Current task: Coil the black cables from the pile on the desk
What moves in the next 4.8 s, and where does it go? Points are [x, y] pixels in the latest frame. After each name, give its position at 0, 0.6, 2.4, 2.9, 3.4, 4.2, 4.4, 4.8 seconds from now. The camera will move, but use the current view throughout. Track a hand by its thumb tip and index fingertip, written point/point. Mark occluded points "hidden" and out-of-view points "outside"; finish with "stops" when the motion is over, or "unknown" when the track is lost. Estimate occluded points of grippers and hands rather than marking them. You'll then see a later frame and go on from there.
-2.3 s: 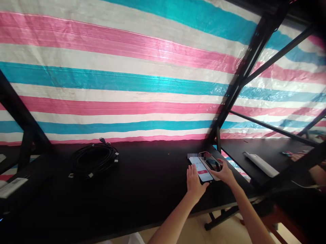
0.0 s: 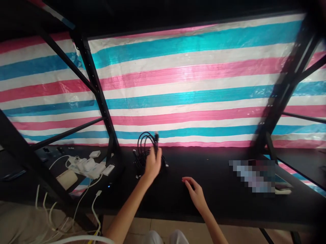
black HDMI cable: [148, 148] [180, 185] [187, 192] [239, 211] [237, 214] [184, 179] [192, 176] [175, 172]
left hand: [158, 151]/[157, 148] [191, 206]/[186, 193] [168, 179]/[175, 166] [119, 158]/[122, 159] [145, 199]/[144, 200] [136, 173]/[145, 178] [139, 169]/[148, 173] [144, 163]/[155, 165]
right hand: [187, 181]/[183, 180] [200, 181]/[201, 174] [195, 217]/[187, 192] [264, 216]/[263, 211] outside [263, 126]/[263, 138] [231, 172]/[233, 174] [203, 218]/[198, 190]

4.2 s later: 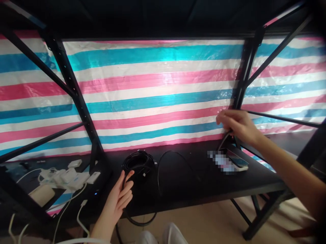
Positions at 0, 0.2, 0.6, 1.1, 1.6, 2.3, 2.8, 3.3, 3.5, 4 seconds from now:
black HDMI cable: [168, 166] [175, 164] [159, 160] [159, 160] [155, 168] [161, 169] [168, 164] [169, 163] [161, 167] [167, 186]
left hand: [125, 171]/[135, 174] [128, 164]/[137, 168] [133, 156]/[143, 157] [142, 155]/[146, 153] [170, 176]/[170, 156] [128, 168]/[128, 163] [163, 178]/[189, 200] [132, 165]/[141, 171] [137, 156]/[148, 157] [162, 158]/[162, 162]
right hand: [216, 118]/[218, 127] [202, 155]/[204, 157] [186, 197]/[182, 177] [189, 185]/[182, 192] [172, 201]/[164, 203] [184, 146]/[184, 152] [172, 105]/[173, 114] [202, 126]/[205, 134] [202, 169]/[200, 171] [170, 145]/[169, 151]

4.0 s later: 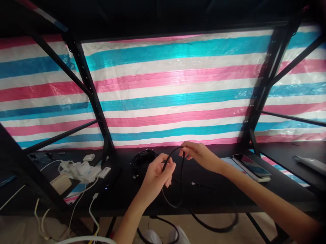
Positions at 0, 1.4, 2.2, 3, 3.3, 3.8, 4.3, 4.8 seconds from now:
black HDMI cable: [179, 193] [197, 124] [165, 142] [153, 165] [156, 164] [176, 156] [172, 156] [181, 143]
left hand: [175, 162]/[174, 166] [154, 202]/[146, 218] [146, 150]/[155, 152] [157, 148]/[164, 151] [163, 146]/[170, 146] [173, 162]/[164, 147] [159, 147]/[163, 154] [178, 217]/[174, 201]
right hand: [182, 148]/[181, 154] [219, 115]/[218, 119] [187, 139]/[187, 140] [185, 152]/[182, 141] [168, 168]/[165, 168] [184, 146]/[176, 141] [177, 150]/[179, 150] [197, 125]/[200, 135]

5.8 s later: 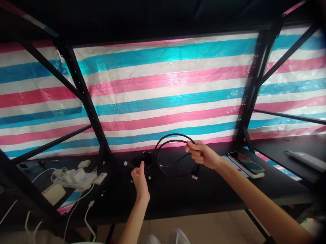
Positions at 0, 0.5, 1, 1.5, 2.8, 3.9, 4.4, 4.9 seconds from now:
black HDMI cable: [175, 155] [176, 156] [171, 163] [165, 159] [174, 186] [171, 169] [174, 195] [172, 177]
left hand: [144, 162]/[146, 168] [146, 161]/[150, 165] [153, 154]/[161, 161] [145, 146]/[151, 155] [173, 170]/[170, 181] [156, 164]/[156, 175] [170, 177]/[170, 180] [153, 176]/[156, 156]
right hand: [187, 142]/[187, 152] [191, 141]/[191, 151] [180, 145]/[178, 151] [175, 166]/[169, 160] [176, 158]/[172, 165] [187, 148]/[185, 155] [174, 184]/[173, 182] [175, 157]/[175, 168]

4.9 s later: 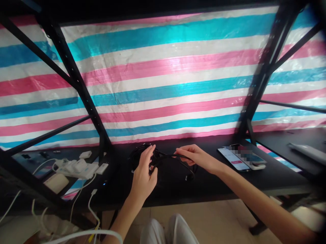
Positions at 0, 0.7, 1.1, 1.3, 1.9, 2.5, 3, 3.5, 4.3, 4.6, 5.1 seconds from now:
black HDMI cable: [173, 169] [177, 174] [179, 166] [178, 166] [180, 169] [173, 163] [177, 161] [174, 176] [179, 181] [183, 162] [178, 166]
left hand: [153, 168]/[156, 148] [164, 172]/[164, 149] [162, 159]/[164, 164] [170, 165]/[168, 170] [162, 163]/[161, 175] [153, 153]/[154, 162] [154, 156]/[158, 157] [165, 153]/[167, 156] [166, 152]/[170, 166] [164, 155]/[172, 162] [170, 154]/[171, 151]
right hand: [176, 150]/[176, 161] [178, 156]/[177, 163] [180, 153]/[177, 150] [181, 148]/[179, 147] [182, 145]/[178, 147] [183, 150]/[186, 156] [189, 144]/[185, 152] [180, 157]/[179, 168] [180, 154]/[183, 165] [191, 138]/[193, 149] [184, 146]/[179, 153]

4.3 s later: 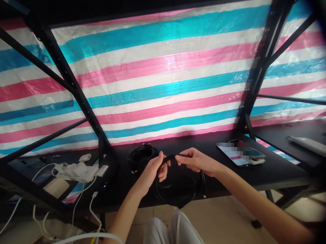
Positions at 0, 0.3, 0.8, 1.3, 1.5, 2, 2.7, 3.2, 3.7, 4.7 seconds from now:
black HDMI cable: [177, 180] [181, 160] [176, 165] [181, 184] [178, 185] [174, 166] [152, 191] [149, 192] [152, 190] [183, 132]
left hand: [163, 151]/[168, 165] [162, 154]/[171, 161] [168, 153]/[169, 150] [173, 170]/[177, 168] [159, 160]/[163, 159] [115, 153]/[120, 157] [129, 127]/[136, 133] [111, 125]/[121, 131] [81, 143]/[89, 146] [153, 142]/[176, 138]
right hand: [178, 153]/[181, 164] [189, 136]/[191, 147] [181, 144]/[176, 152] [179, 157]/[171, 166] [184, 155]/[176, 174] [196, 143]/[191, 144] [173, 188]/[157, 187] [155, 197]/[156, 191] [183, 148]/[188, 150] [179, 83]/[189, 77]

